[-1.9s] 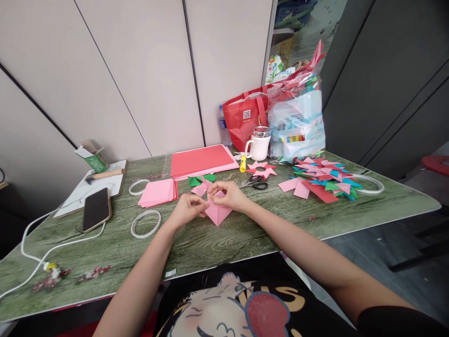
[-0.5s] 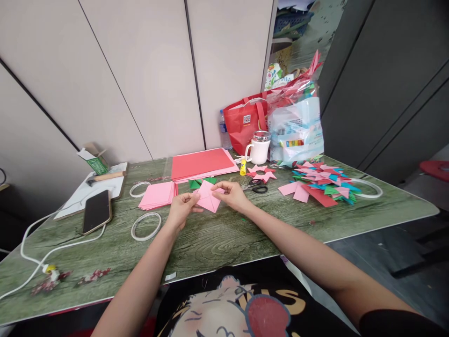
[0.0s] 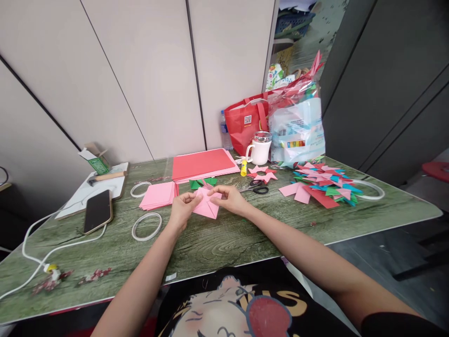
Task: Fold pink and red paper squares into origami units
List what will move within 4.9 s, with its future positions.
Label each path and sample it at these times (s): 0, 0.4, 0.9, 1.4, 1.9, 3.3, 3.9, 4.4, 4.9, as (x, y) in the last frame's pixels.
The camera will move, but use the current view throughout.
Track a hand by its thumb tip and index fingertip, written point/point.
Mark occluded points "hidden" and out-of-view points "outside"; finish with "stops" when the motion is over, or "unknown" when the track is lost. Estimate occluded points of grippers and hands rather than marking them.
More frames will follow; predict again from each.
pink folded origami unit: (206, 204) (207, 201) (206, 199) (208, 198) (207, 197) (208, 191) (205, 190) (204, 190) (203, 186)
left hand: (205, 198)/(201, 199) (206, 198)/(204, 199) (207, 197)/(203, 202) (203, 195)/(205, 199) (202, 193)/(203, 197) (201, 193)/(201, 191) (207, 197)/(208, 193) (207, 199)/(207, 196) (206, 197)/(204, 193)
right hand: (211, 202)/(208, 197) (211, 206)/(209, 196) (211, 205)/(209, 196) (211, 203)/(212, 197) (211, 201)/(212, 192) (214, 191)/(213, 187) (212, 195)/(208, 194) (209, 200)/(209, 197) (211, 197)/(212, 190)

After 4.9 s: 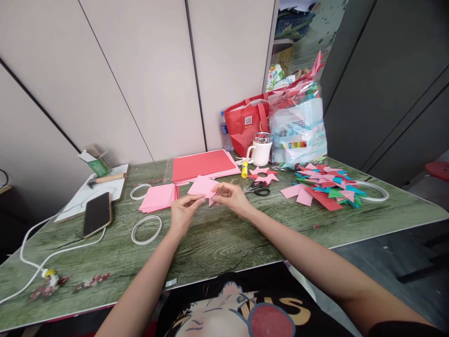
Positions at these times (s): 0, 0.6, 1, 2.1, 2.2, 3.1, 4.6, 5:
right hand: (212, 199)/(214, 192) (212, 198)/(213, 196) (212, 198)/(221, 186) (211, 201)/(212, 193) (210, 201)/(212, 194) (211, 201)/(211, 197) (210, 208)/(209, 198) (213, 200)/(217, 191)

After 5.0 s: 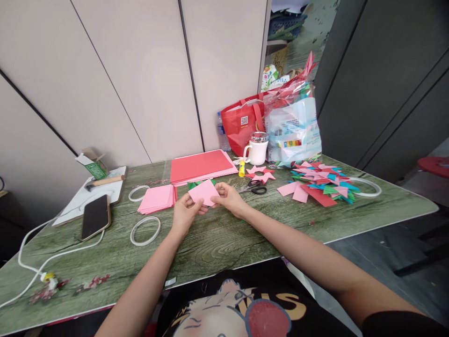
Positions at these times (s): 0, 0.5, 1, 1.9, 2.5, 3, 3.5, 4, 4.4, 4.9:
left hand: (207, 200)/(203, 194) (201, 196)/(196, 193) (203, 198)/(198, 194) (203, 199)/(193, 186) (208, 201)/(207, 200) (206, 200)/(204, 198) (211, 203)/(209, 203) (209, 202)/(208, 204) (206, 201)/(204, 202) (204, 201)/(202, 200)
right hand: (210, 200)/(215, 191) (210, 200)/(211, 198) (210, 203)/(209, 198) (214, 190)/(214, 185) (210, 194)/(204, 192) (209, 200)/(207, 198) (210, 197)/(213, 194) (208, 201)/(211, 195) stops

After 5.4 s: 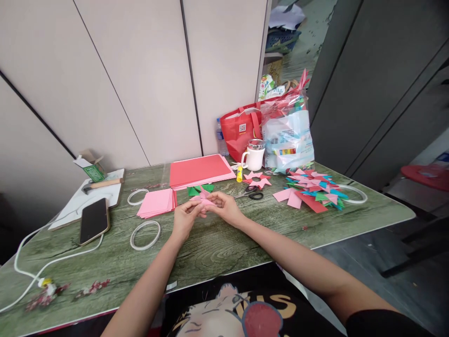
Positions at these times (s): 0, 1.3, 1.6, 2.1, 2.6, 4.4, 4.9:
pink folded origami unit: (204, 201) (205, 209) (204, 211) (203, 209) (210, 214) (260, 187) (260, 187)
left hand: (205, 206)/(205, 204) (209, 208)/(209, 210) (206, 206)/(209, 209) (211, 210)/(209, 212) (217, 218)/(215, 220) (113, 205)/(83, 214) (139, 192)/(128, 190)
right hand: (207, 209)/(206, 200) (207, 205)/(208, 207) (207, 206)/(209, 207) (207, 204)/(209, 207) (205, 208)/(212, 215) unknown

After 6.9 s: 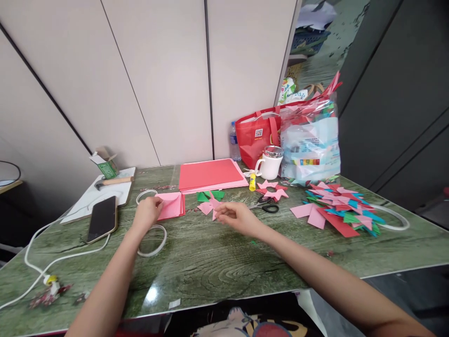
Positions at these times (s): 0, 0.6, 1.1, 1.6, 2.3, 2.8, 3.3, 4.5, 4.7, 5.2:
pink paper square sheet: (168, 205) (213, 199) (211, 199) (216, 204) (215, 209) (211, 214) (210, 213) (215, 210) stops
left hand: (165, 202)/(166, 206) (209, 207)/(202, 187) (210, 209)/(210, 204) (206, 204)/(207, 196) (135, 200)/(116, 200) (124, 200)/(98, 206) (153, 187)/(142, 187) (214, 209)/(212, 203) stops
right hand: (219, 218)/(216, 214) (226, 203)/(232, 186) (227, 208)/(218, 198) (227, 205)/(227, 196) (226, 206)/(223, 203) (222, 209)/(216, 207) (221, 208)/(216, 206) (224, 208)/(221, 201) (224, 208)/(223, 203) (226, 207)/(227, 200)

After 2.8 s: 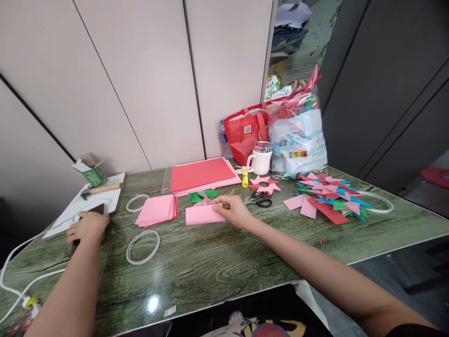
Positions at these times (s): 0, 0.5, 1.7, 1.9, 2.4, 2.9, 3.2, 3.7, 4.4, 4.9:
left hand: (113, 208)/(84, 216) (141, 191)/(131, 192) (205, 209)/(204, 203) (207, 210)/(204, 202) (205, 209)/(204, 203) (205, 208)/(204, 203) (205, 209)/(204, 203) (205, 209)/(202, 203) (205, 209)/(205, 205) (207, 210)/(205, 198)
right hand: (214, 209)/(209, 207) (213, 208)/(208, 205) (216, 207)/(213, 200) (216, 207)/(215, 202) (218, 206)/(219, 199) (217, 206)/(218, 199) (217, 206)/(219, 198) (217, 206)/(219, 200) (217, 206)/(219, 200) (216, 206)/(216, 207)

